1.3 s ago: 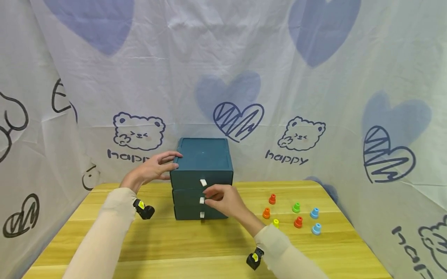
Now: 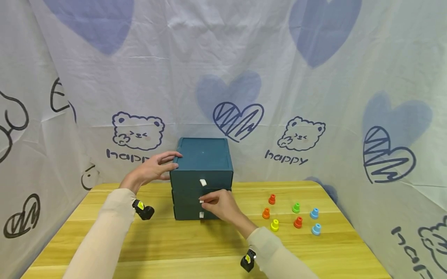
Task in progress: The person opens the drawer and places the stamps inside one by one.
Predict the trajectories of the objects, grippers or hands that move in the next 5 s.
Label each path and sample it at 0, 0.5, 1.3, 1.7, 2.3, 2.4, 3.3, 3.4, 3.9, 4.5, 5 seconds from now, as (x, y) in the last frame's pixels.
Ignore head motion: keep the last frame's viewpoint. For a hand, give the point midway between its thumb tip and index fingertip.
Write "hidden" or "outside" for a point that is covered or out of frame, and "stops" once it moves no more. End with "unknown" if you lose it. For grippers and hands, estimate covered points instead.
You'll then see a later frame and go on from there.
teal middle drawer with white tab: (201, 198) (201, 198) (202, 198) (202, 200) (202, 203) (202, 204) (202, 207) (202, 208) (202, 210) (202, 213) (202, 215)
right hand: (201, 199) (201, 200) (203, 199) (202, 200) (201, 204) (201, 205) (201, 212) (201, 212) (201, 216) (201, 221) (201, 227)

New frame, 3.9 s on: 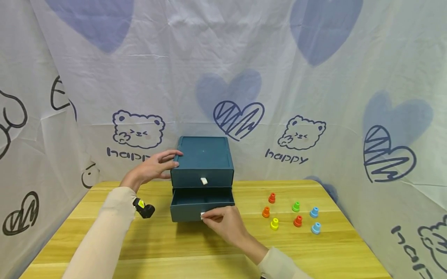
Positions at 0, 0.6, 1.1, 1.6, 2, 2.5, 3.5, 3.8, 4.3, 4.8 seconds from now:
teal middle drawer with white tab: (202, 208) (202, 211) (202, 214) (201, 217) stops
right hand: (202, 214) (201, 220) (201, 226) (200, 232) (201, 237) (200, 238) (221, 226) (237, 214) (255, 210) (266, 209)

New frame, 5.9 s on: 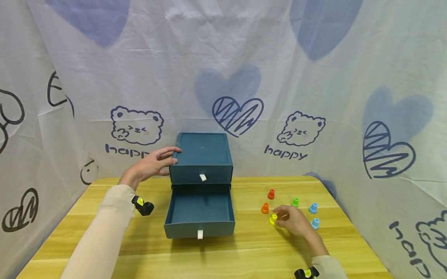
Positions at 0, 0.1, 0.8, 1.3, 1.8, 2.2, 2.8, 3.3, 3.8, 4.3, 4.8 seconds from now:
yellow stamp: (273, 219) (273, 220) (272, 220) (270, 220) (264, 215) (256, 207) (235, 198) (221, 198) (207, 198) (199, 201) (194, 207)
right hand: (270, 214) (270, 214) (270, 215) (267, 214) (261, 210) (254, 203) (234, 195) (220, 194) (206, 194) (198, 197) (193, 202)

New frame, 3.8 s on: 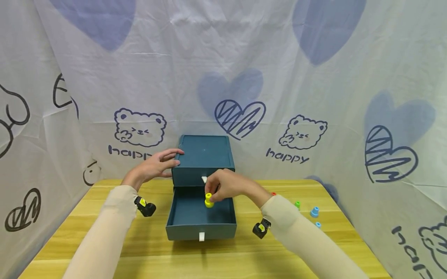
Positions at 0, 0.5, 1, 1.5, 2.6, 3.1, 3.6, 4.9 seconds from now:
yellow stamp: (209, 200) (201, 203) (196, 209) (195, 213) (192, 219) stops
right hand: (208, 196) (200, 199) (195, 204) (194, 208) (222, 193) (244, 193) (256, 200) (263, 206)

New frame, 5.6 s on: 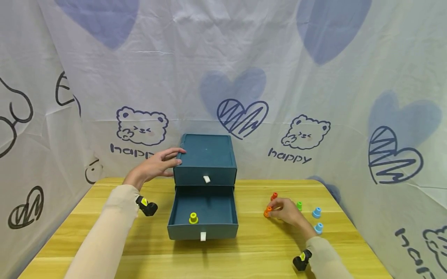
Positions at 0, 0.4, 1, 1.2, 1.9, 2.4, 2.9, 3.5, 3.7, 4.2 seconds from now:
orange stamp: (267, 212) (266, 209) (261, 206) (257, 205) (243, 203) (230, 205) (221, 206) (217, 209) (220, 220) (220, 220)
right hand: (264, 208) (263, 205) (257, 202) (254, 201) (240, 199) (228, 202) (220, 203) stops

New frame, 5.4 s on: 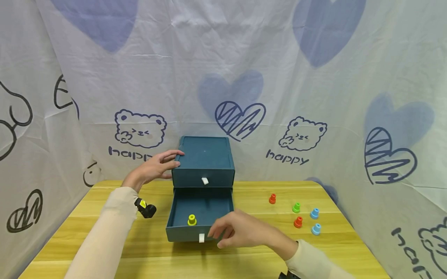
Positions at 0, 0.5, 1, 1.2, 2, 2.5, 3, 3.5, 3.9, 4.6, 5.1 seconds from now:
teal middle drawer with white tab: (202, 218) (202, 218) (202, 218) (202, 218) (201, 218) (202, 216) (202, 214) (203, 211) (203, 205) (203, 202) (203, 197)
right hand: (212, 237) (209, 239) (203, 238) (204, 237) (199, 236) (200, 232) (200, 228) (201, 221) (201, 210) (201, 203) (202, 198)

